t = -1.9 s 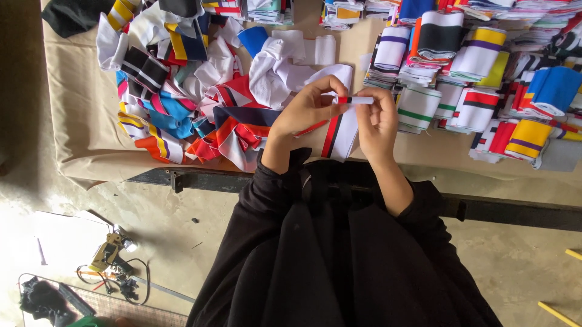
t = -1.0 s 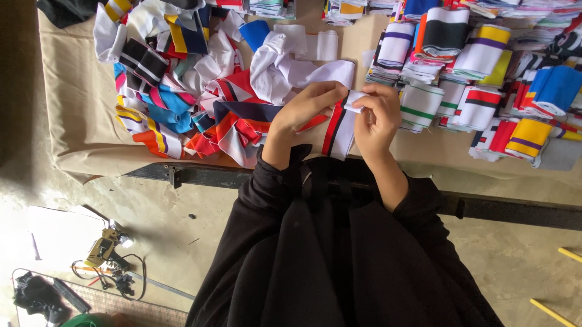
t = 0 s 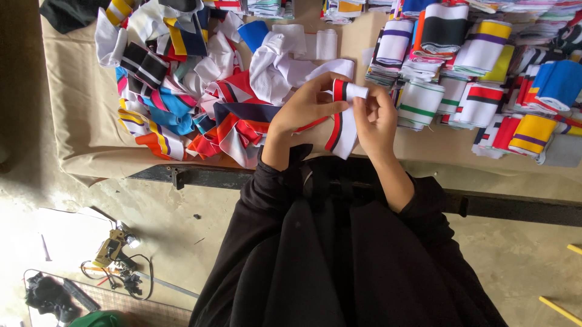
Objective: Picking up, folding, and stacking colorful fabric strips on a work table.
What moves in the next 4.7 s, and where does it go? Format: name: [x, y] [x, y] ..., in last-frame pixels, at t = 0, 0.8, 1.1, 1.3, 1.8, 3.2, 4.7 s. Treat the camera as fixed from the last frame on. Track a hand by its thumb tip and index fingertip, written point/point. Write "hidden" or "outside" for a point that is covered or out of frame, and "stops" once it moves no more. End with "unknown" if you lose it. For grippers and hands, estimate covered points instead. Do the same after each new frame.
white fabric strip with red and black stripes: [346, 111] [340, 103] [344, 100] [345, 102] [351, 105] [355, 103] [421, 102]
left hand: [347, 107]/[349, 89] [345, 88]/[346, 67] [347, 81]/[352, 71] [352, 84]/[355, 72] [341, 97]/[352, 88] [344, 96]/[354, 78] [344, 91]/[352, 66]
right hand: [359, 97]/[360, 92] [367, 101]/[372, 74] [357, 102]/[370, 73] [358, 100]/[374, 71] [371, 96]/[362, 99] [363, 100]/[355, 93] [432, 97]/[439, 87]

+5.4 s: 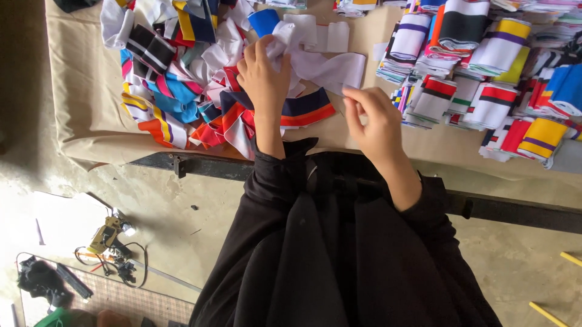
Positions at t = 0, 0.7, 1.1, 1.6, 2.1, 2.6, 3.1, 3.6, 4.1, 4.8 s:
blue fabric strip: [264, 23] [263, 22] [266, 26] [322, 79] [351, 110] [341, 103] [342, 102] [347, 106] [349, 107] [362, 112]
left hand: [287, 56]/[272, 40] [264, 36]/[258, 25] [267, 33]/[258, 24] [322, 69]/[329, 60] [331, 118]/[342, 126] [347, 72]/[349, 78] [344, 66]/[345, 74] [356, 77]/[361, 74] [361, 82]/[370, 62] [354, 89]/[367, 60]
right hand: [351, 98]/[346, 92] [347, 100]/[339, 97] [344, 104]/[337, 101] [339, 112]/[341, 86] [359, 89]/[360, 76] [343, 111]/[345, 102] [347, 103]/[349, 102] [359, 96]/[360, 94] [357, 98]/[361, 100] [384, 90]/[375, 96]

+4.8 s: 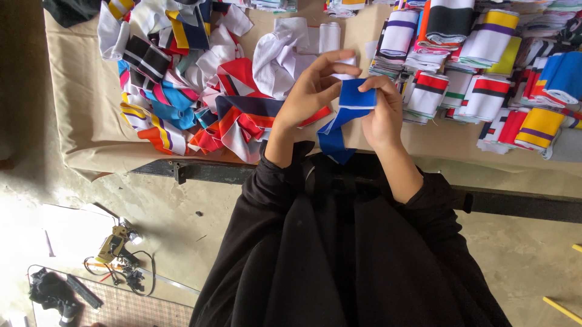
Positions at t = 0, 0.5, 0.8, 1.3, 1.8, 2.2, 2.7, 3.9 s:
left hand: [341, 84]/[351, 54] [335, 67]/[350, 70] [350, 84]/[353, 80] [346, 87]/[350, 78] [346, 87]/[353, 72] [342, 80]/[343, 61] [326, 72]/[340, 73] [332, 68]/[348, 67]
right hand: [371, 84]/[364, 91] [383, 86]/[363, 85] [357, 88]/[366, 68] [350, 89]/[354, 83] [364, 87]/[358, 80] [352, 90]/[354, 79] [357, 86]/[357, 91] [359, 85]/[355, 83]

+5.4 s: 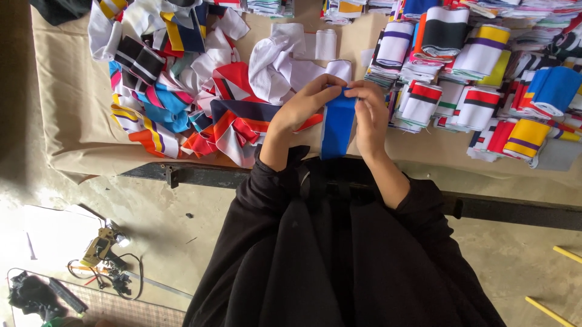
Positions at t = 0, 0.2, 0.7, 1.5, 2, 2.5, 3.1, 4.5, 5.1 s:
blue fabric strip: [338, 120] [336, 117] [335, 112] [337, 107] [338, 105] [342, 107] [342, 94] [346, 92] [341, 91]
left hand: [339, 86]/[344, 86] [338, 92]/[345, 80] [338, 92]/[346, 71] [332, 84]/[338, 66] [337, 88]/[341, 65] [338, 79]/[341, 74] [335, 83]/[337, 66] [336, 76]/[338, 61] [340, 88]/[333, 47]
right hand: [358, 98]/[346, 95] [352, 96]/[349, 83] [350, 100]/[365, 69] [357, 99]/[362, 72] [355, 99]/[364, 71] [354, 95]/[353, 91] [352, 102]/[364, 73] [351, 96]/[354, 84] [344, 108]/[354, 81]

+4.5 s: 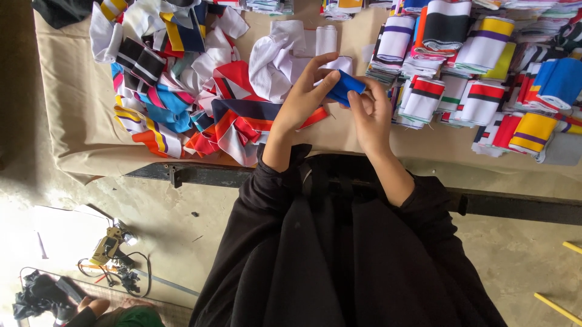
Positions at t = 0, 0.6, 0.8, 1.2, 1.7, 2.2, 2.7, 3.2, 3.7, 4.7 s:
blue fabric strip: [346, 88] [340, 87] [339, 90] [348, 93] [370, 118] [460, 95] [457, 89] stops
plain white fabric strip: [304, 66] [304, 66] [304, 66] [304, 66] [304, 66] [304, 66] [304, 66] [304, 66] [304, 66] [324, 74]
left hand: [335, 72]/[338, 57] [339, 84]/[332, 43] [338, 87]/[337, 48] [351, 94]/[352, 85] [362, 110]/[368, 84] [353, 86]/[360, 74] [350, 85]/[359, 73] [349, 85]/[359, 71] [349, 86]/[357, 71] [313, 65]/[314, 48]
right hand: [350, 93]/[354, 80] [343, 104]/[354, 77] [348, 96]/[351, 82] [355, 101]/[365, 84] [373, 124]/[380, 118] [464, 97]/[490, 100] [461, 91]/[478, 93] [457, 87]/[471, 83] [457, 105]/[465, 87] [449, 106]/[446, 89]

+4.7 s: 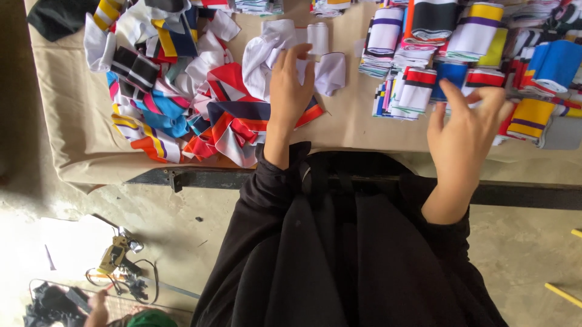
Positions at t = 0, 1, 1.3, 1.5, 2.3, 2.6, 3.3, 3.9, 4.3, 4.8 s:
navy, yellow and white fabric strip: [176, 37] [176, 37] [176, 37] [183, 33] [344, 102] [344, 104] [318, 93] [324, 100] [327, 107] [327, 106]
plain white fabric strip: [320, 73] [303, 69] stops
left hand: [309, 64]/[309, 47] [230, 51]/[204, 44] [226, 53]/[195, 49] [213, 50]/[205, 42] [317, 108]/[328, 83] [318, 108]/[324, 86] [299, 54]/[309, 54] [289, 53]/[303, 47] [318, 58]/[319, 54] [317, 56]/[327, 50]
right hand: [446, 100]/[442, 82] [350, 113]/[334, 111] [348, 115]/[332, 112] [348, 115]/[332, 114] [350, 113]/[341, 97] [338, 109]/[334, 103] [316, 153]/[333, 133] [353, 166]/[356, 165] [341, 128]/[344, 108] [327, 137]/[351, 138]

